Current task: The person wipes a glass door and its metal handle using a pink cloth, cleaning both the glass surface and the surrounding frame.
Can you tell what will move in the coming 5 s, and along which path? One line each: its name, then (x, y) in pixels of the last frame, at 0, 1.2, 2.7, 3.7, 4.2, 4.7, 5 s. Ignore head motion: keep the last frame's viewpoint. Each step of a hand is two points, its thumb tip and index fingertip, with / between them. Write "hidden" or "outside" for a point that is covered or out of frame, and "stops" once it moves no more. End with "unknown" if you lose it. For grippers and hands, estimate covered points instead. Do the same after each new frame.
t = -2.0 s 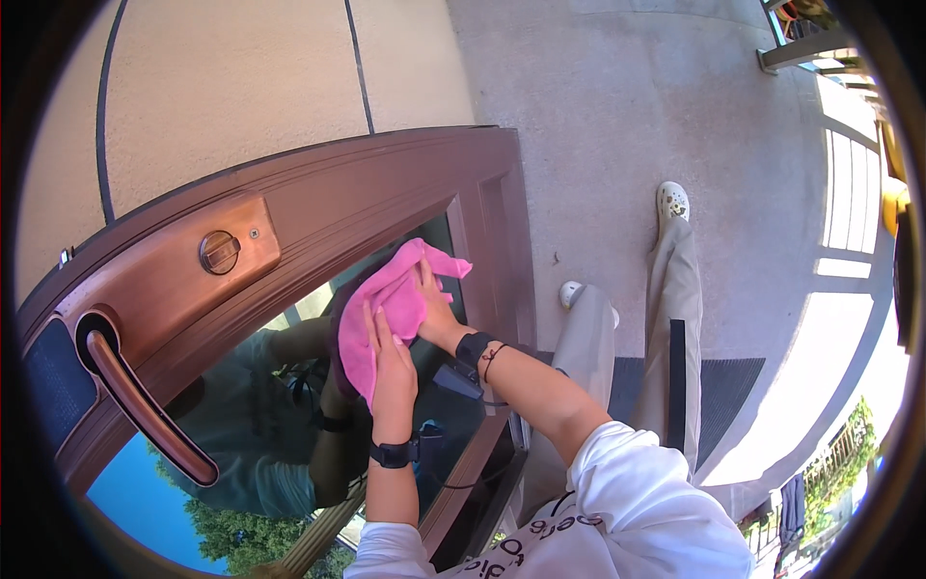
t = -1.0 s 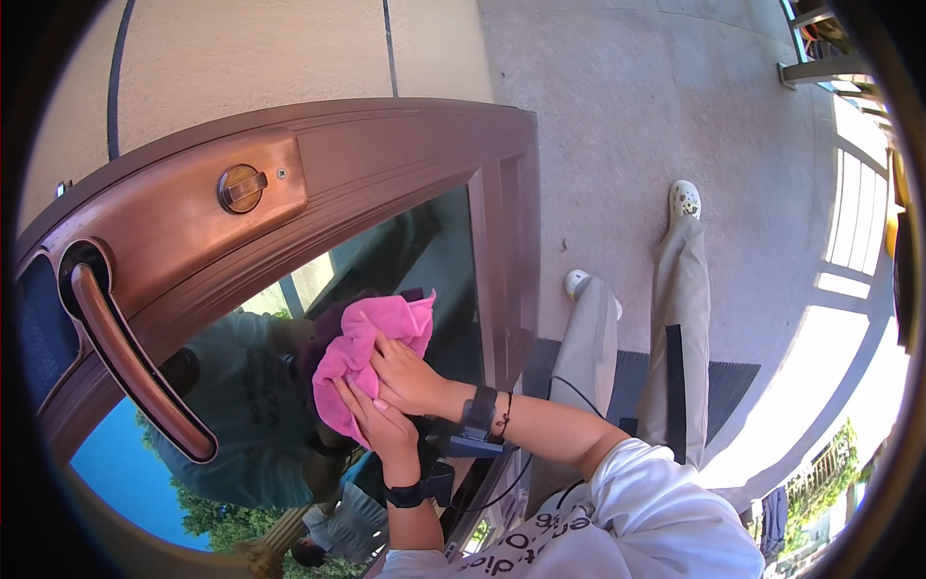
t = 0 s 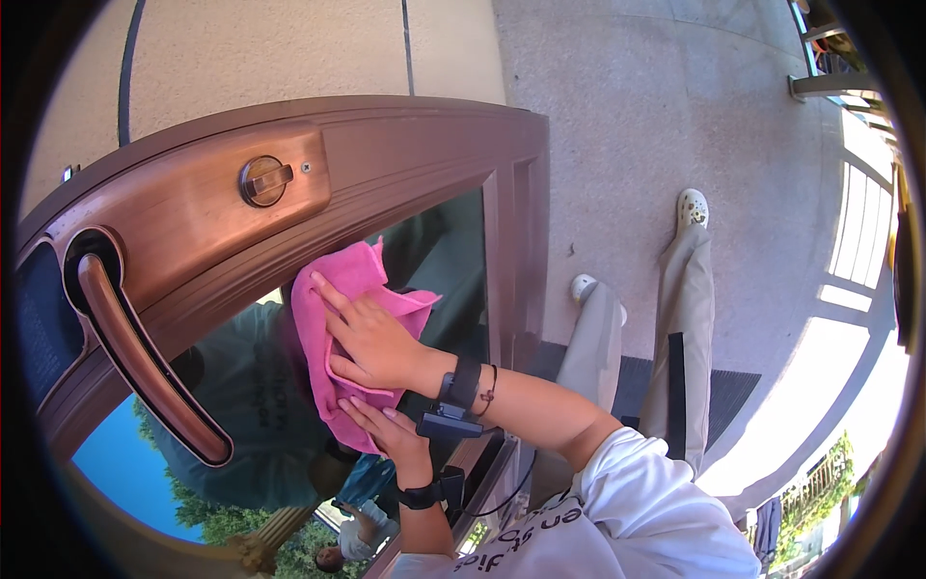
pink cloth: (352, 333) (464, 227) (466, 419) (420, 409) (292, 393) (380, 394) (390, 373)
left hand: (399, 405)/(350, 398) (476, 254)/(470, 212) (466, 453)/(459, 422) (441, 444)/(414, 425) (310, 432)/(269, 410) (408, 421)/(366, 401) (392, 425)/(368, 389)
right hand: (336, 360)/(322, 307) (455, 243)/(470, 208) (468, 413)/(472, 388) (419, 425)/(419, 388) (304, 413)/(280, 357) (377, 425)/(367, 382) (402, 372)/(406, 333)

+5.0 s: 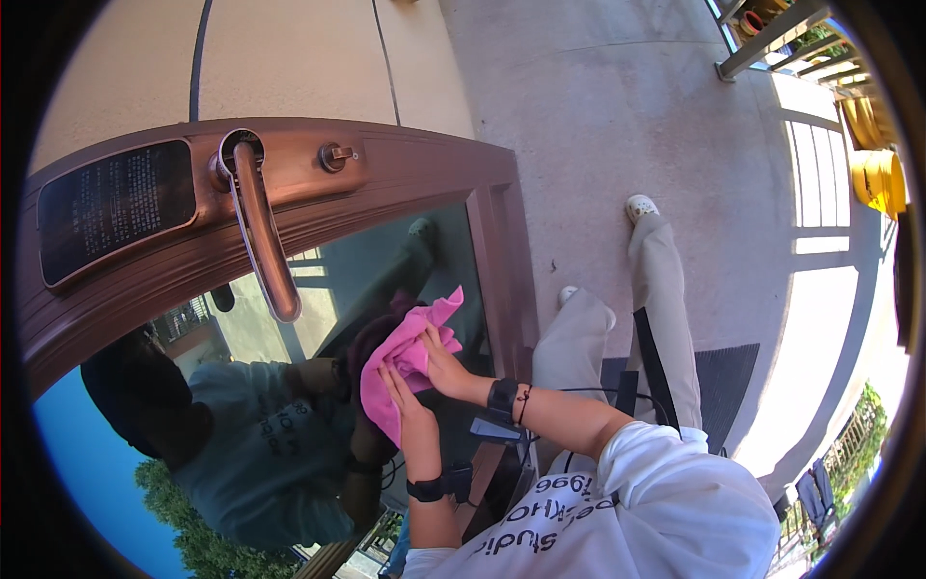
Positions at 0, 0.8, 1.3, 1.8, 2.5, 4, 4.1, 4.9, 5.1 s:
pink cloth: (405, 355) (452, 315) (323, 318) (406, 303) (466, 273) (208, 522) (196, 553) (221, 558) hidden
left hand: (410, 404)/(387, 364) (471, 347)/(451, 325) (370, 364)/(336, 350) (433, 342)/(409, 324) (484, 287)/(478, 270) (276, 534)/(238, 543) (254, 555)/(216, 565) (271, 561)/(240, 570) unknown
right hand: (416, 354)/(415, 323) (445, 299)/(445, 282) (322, 377)/(303, 326) (391, 326)/(397, 287) (464, 270)/(460, 266) (196, 511)/(151, 494) (170, 546)/(126, 526) (214, 545)/(169, 548) unknown

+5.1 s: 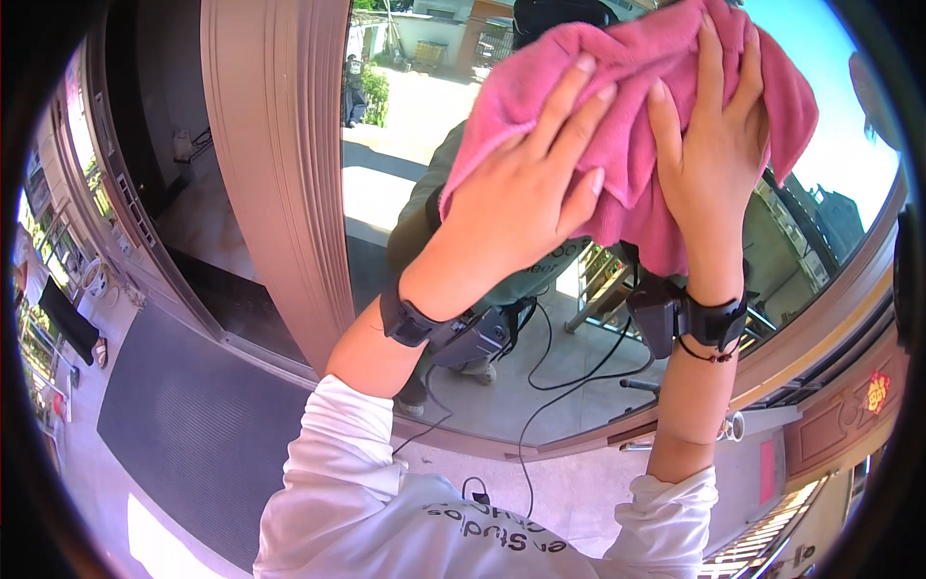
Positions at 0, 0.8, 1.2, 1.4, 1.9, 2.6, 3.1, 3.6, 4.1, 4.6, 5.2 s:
pink cloth: (634, 123) (528, 178) (393, 287) (415, 347) (444, 293) (503, 322) (429, 330) (444, 372) (420, 367) (402, 395) (477, 405)
left hand: (582, 182)/(595, 107) (536, 231)/(513, 159) (423, 334)/(387, 301) (431, 370)/(407, 342) (446, 341)/(432, 304) (504, 354)/(474, 317) (448, 355)/(413, 336) (454, 381)/(429, 363) (435, 379)/(409, 366) (396, 397)/(401, 388) (475, 403)/(475, 395)
right hand: (654, 97)/(700, 37) (565, 146)/(580, 74) (387, 293)/(359, 263) (431, 345)/(404, 331) (441, 279)/(429, 247) (540, 314)/(544, 281) (427, 323)/(414, 302) (465, 376)/(455, 356) (418, 362)/(410, 342) (415, 405)/(395, 395) (486, 414)/(470, 399)

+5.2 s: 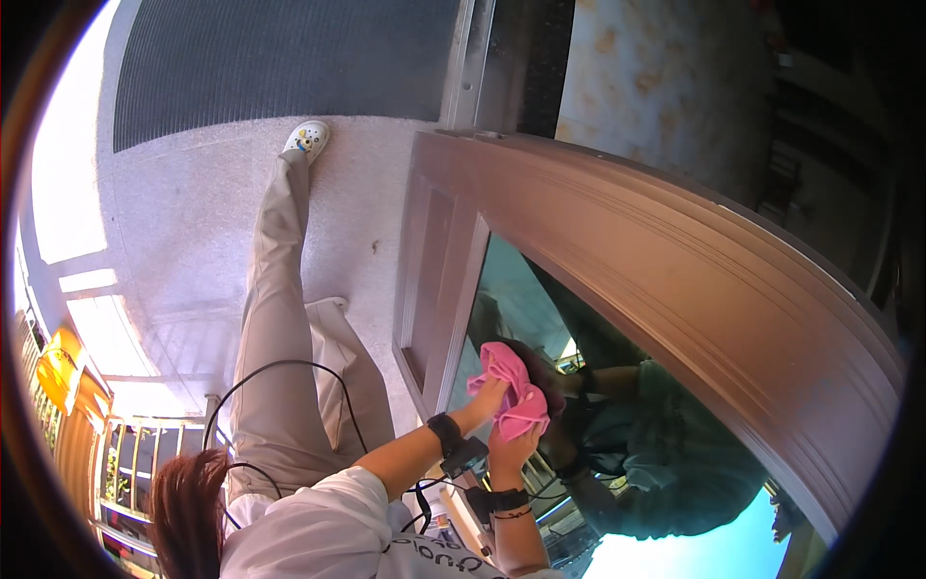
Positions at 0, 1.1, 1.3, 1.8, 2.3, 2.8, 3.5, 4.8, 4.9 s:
pink cloth: (509, 388) (647, 420) (612, 361) (495, 286) (494, 422) (579, 348) (537, 429) (537, 387) (545, 362)
left hand: (507, 375)/(512, 364) (636, 420)/(630, 364) (602, 357)/(600, 313) (486, 272)/(496, 272) (492, 405)/(496, 394) (560, 333)/(561, 301) (539, 418)/(535, 386) (535, 372)/(536, 330) (539, 347)/(536, 306)
right hand: (506, 416)/(528, 397) (647, 431)/(694, 441) (615, 380)/(658, 372) (487, 332)/(497, 308) (488, 449)/(512, 436) (583, 384)/(618, 366) (532, 461)/(562, 451) (536, 426)/(568, 411) (547, 403)/(580, 387)

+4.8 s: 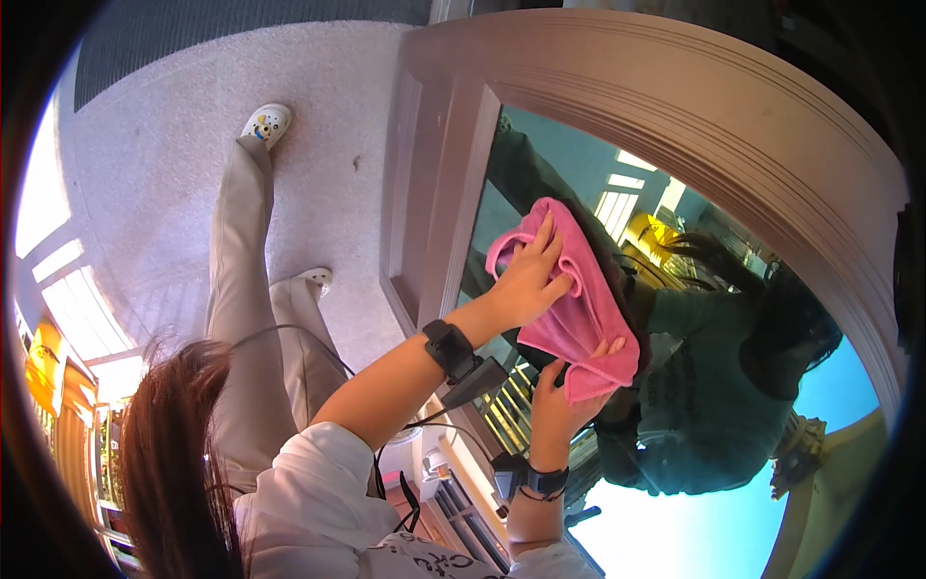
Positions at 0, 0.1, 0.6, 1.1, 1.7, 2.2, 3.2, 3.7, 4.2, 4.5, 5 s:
pink cloth: (572, 300) (581, 265) (551, 348) (574, 361) (583, 332) (650, 313) (617, 359) (549, 155) (469, 364) (480, 375) (691, 244)
left hand: (567, 281)/(562, 229) (570, 248)/(561, 200) (559, 380)/(575, 345) (559, 374)/(568, 342) (564, 355)/(561, 292) (611, 360)/(626, 298) (590, 397)/(612, 361) (539, 172)/(533, 148) (475, 376)/(471, 373) (486, 381)/(486, 383) (642, 260)/(638, 200)
right hand: (573, 352)/(616, 329) (588, 318)/(633, 292) (548, 370)/(583, 344) (583, 396)/(619, 373) (583, 388)/(626, 368) (657, 373)/(705, 359) (620, 382)/(667, 361) (558, 179)/(574, 144) (476, 395)/(481, 374) (486, 404)/(491, 386) (705, 303)/(744, 275)

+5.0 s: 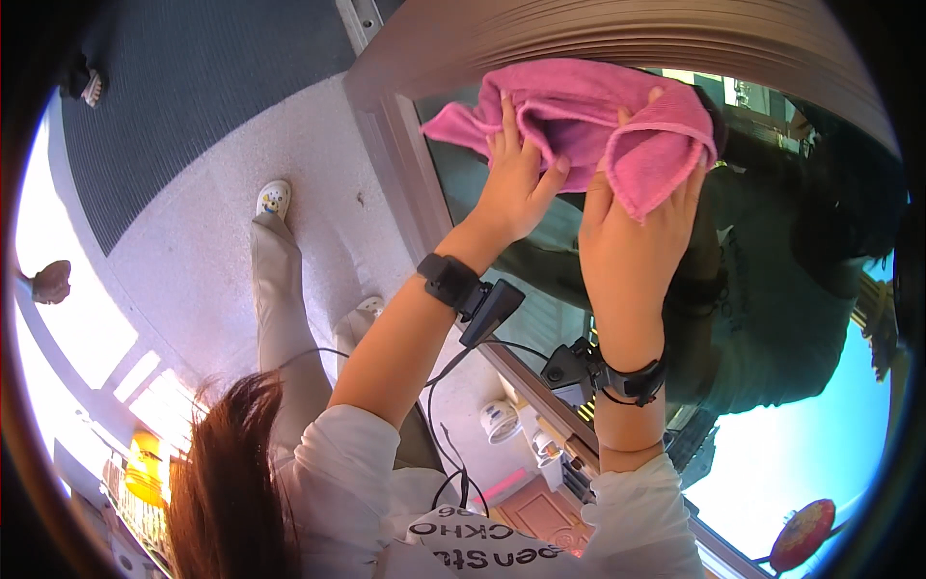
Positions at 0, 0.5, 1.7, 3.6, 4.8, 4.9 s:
pink cloth: (586, 127) (607, 390) (770, 356) (625, 281) (817, 499) (781, 499)
left hand: (564, 165)/(542, 118) (595, 389)/(599, 366) (763, 302)/(814, 277) (588, 259)/(641, 236) unknown
right hand: (608, 169)/(630, 122) (612, 419)/(634, 406) (720, 413)/(751, 409) (611, 349)/(628, 329) (801, 497)/(803, 504) (776, 498)/(775, 509)

